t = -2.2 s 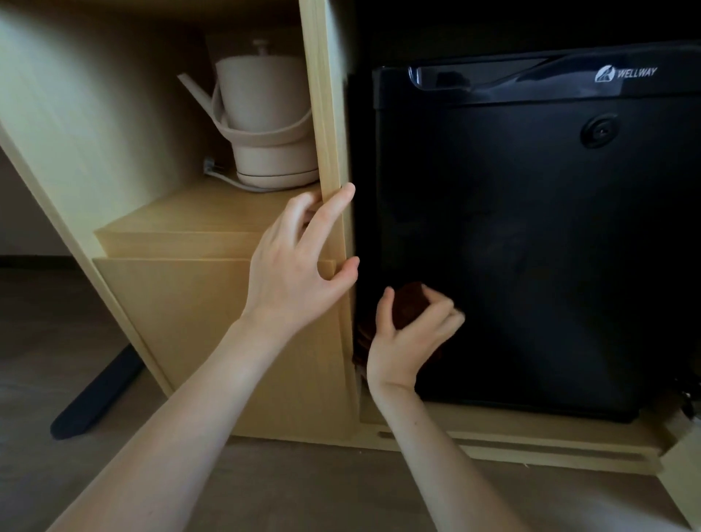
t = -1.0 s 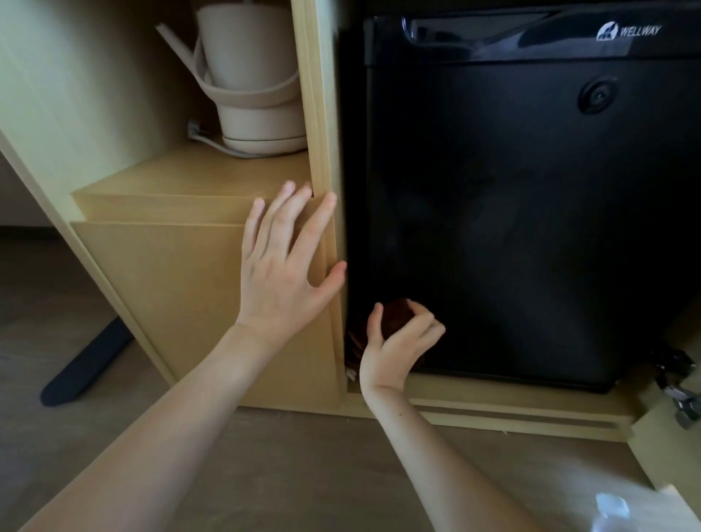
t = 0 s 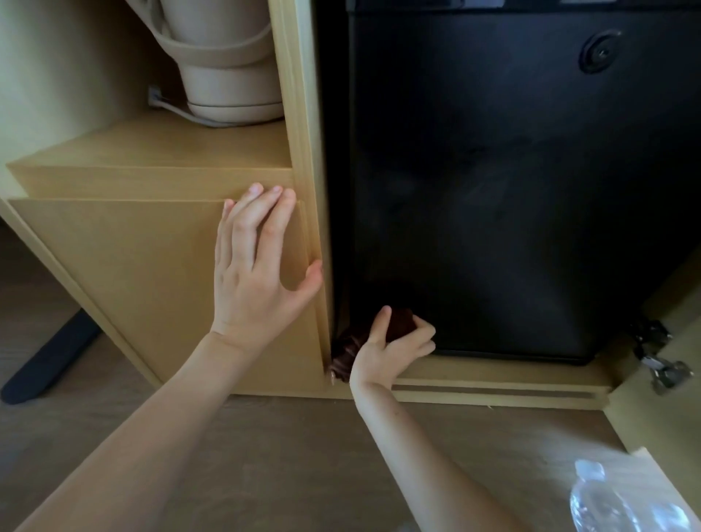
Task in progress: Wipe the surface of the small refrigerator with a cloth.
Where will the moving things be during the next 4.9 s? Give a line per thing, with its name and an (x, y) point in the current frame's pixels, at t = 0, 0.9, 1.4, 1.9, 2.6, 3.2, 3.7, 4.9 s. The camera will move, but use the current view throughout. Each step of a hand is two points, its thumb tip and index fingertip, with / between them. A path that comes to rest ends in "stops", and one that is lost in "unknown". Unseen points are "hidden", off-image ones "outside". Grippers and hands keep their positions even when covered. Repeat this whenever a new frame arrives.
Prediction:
dark brown cloth: (375, 338) (401, 303) (444, 310) (466, 304) (491, 303) (540, 353) (427, 342) (458, 456)
left hand: (309, 248)/(280, 189) (340, 233)/(329, 177) (391, 227)/(391, 157) (392, 226)/(390, 156) (405, 229)/(389, 157) (409, 230)/(397, 153) (408, 236)/(398, 156) (380, 419)/(366, 397)
right hand: (386, 307)/(407, 312) (406, 265)/(435, 270) (460, 269)/(486, 279) (491, 262)/(515, 272) (516, 265)/(538, 275) (594, 328)/(605, 348) (463, 315)/(477, 330) (430, 417)/(453, 396)

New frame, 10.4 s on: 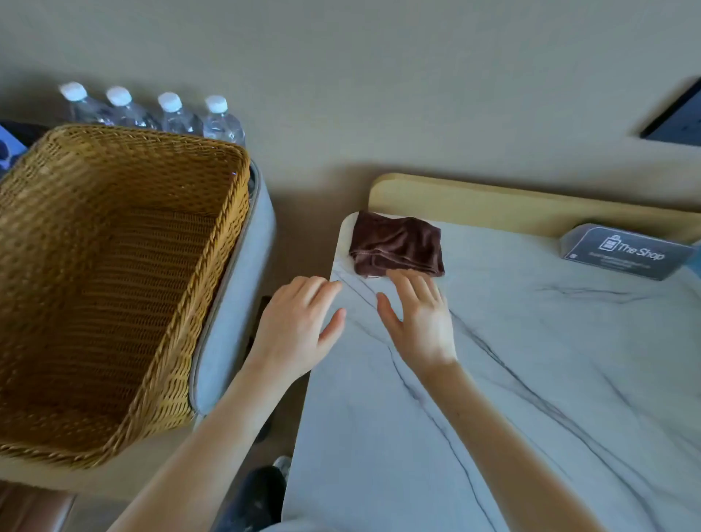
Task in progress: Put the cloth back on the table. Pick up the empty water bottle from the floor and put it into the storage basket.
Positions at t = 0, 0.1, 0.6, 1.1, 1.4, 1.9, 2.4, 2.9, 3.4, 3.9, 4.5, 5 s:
left hand: (339, 306)/(334, 290) (337, 337)/(332, 318) (267, 518)/(272, 473) outside outside outside unknown
right hand: (386, 292)/(394, 278) (381, 336)/(391, 318) (326, 515)/(343, 474) outside outside outside unknown

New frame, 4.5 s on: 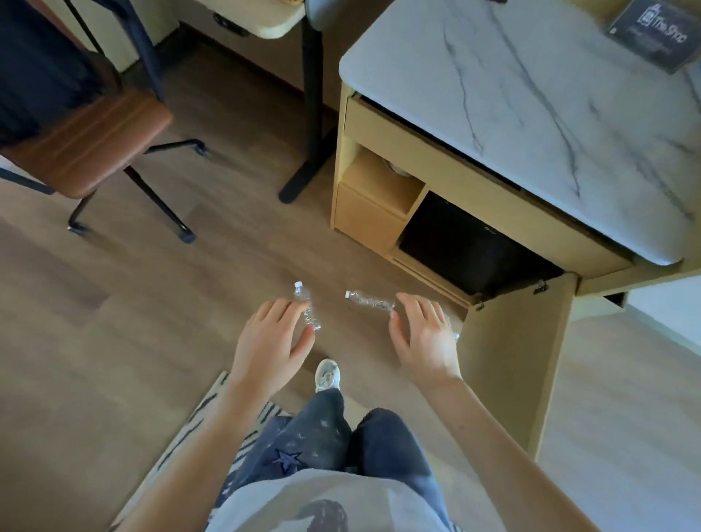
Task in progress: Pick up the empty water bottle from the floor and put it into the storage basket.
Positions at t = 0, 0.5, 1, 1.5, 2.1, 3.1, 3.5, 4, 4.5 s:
empty clear plastic bottle: (308, 307) (308, 307) (308, 307) (307, 305) (309, 305) (351, 313) (360, 348) (269, 229) (151, 1)
empty clear plastic bottle: (371, 302) (371, 302) (371, 302) (368, 299) (363, 305) (426, 300) (456, 332) (369, 226) (267, 37)
left hand: (306, 324)/(302, 312) (322, 295)/(317, 286) (326, 318)/(324, 313) (322, 311)/(310, 298) (321, 313)/(308, 312) (380, 336)/(352, 317) (401, 389)/(360, 360) (301, 257)/(254, 229) (169, 19)/outside
right hand: (398, 315)/(401, 302) (378, 284)/(379, 276) (361, 308)/(360, 303) (366, 307)/(367, 290) (358, 309)/(366, 304) (415, 299)/(436, 289) (447, 338)/(469, 319) (351, 219)/(380, 204) (239, 10)/(274, 11)

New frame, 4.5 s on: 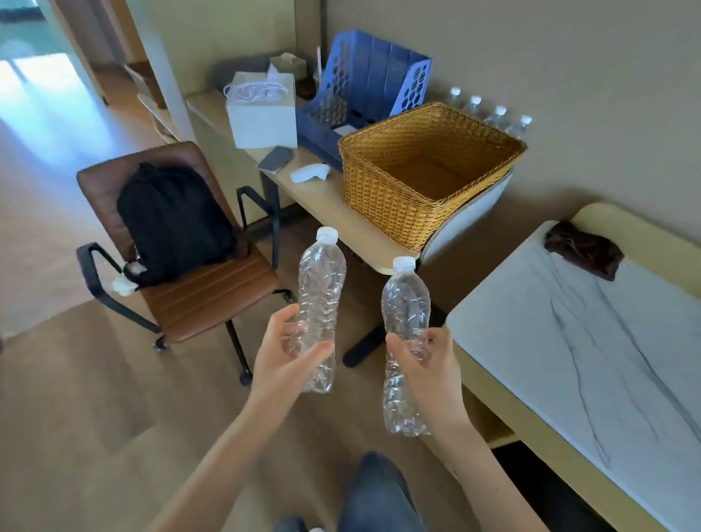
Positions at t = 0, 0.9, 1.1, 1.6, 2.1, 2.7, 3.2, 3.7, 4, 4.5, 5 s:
empty clear plastic bottle: (320, 309) (413, 136) (429, 123) (449, 117) (438, 152) (435, 156) (434, 159) (435, 158) stops
empty clear plastic bottle: (405, 346) (448, 136) (460, 124) (467, 119) (454, 143) stops
left hand: (333, 341)/(306, 305) (414, 137)/(406, 111) (426, 118)/(421, 98) (444, 119)/(442, 100) (429, 152)/(429, 132) (430, 154)/(426, 137) (428, 156)/(425, 142) (428, 152)/(423, 140) (427, 143)/(420, 133) (420, 147)/(419, 149) (429, 132)/(433, 135)
right hand: (391, 335)/(418, 330) (440, 128)/(457, 133) (454, 113)/(470, 122) (456, 117)/(474, 122) (439, 147)/(459, 146) (438, 148)/(456, 146) (439, 152)/(456, 149) (438, 149)/(463, 145) (440, 145)/(466, 141) (426, 152)/(436, 154) (435, 138)/(450, 140)

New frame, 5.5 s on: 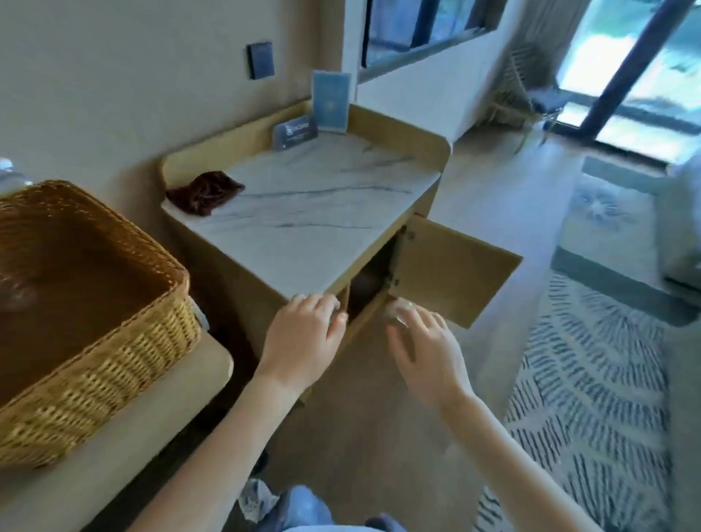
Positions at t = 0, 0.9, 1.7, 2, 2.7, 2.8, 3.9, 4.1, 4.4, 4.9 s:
empty clear plastic bottle: hidden (430, 312) (430, 312) (430, 312) (430, 312) (430, 312) (430, 312) (432, 317) (441, 315) (504, 250)
empty clear plastic bottle: hidden (416, 324) (416, 324) (416, 324) (416, 324) (416, 324) (416, 324) (419, 322) (428, 325) (462, 279)
left hand: (343, 311)/(337, 312) (511, 327)/(495, 330) (514, 203)/(497, 212) (520, 209)/(501, 221) (468, 280)/(457, 287) (452, 298)/(444, 303) (421, 325)/(410, 332) (421, 326)/(417, 335) (431, 332)/(427, 337) (484, 289)/(474, 294)
right hand: (393, 332)/(397, 315) (581, 368)/(581, 366) (557, 208)/(555, 204) (551, 200)/(542, 198) (479, 277)/(471, 272) (463, 294)/(457, 290) (429, 325)/(427, 313) (428, 328)/(428, 314) (441, 329)/(441, 319) (487, 280)/(484, 271)

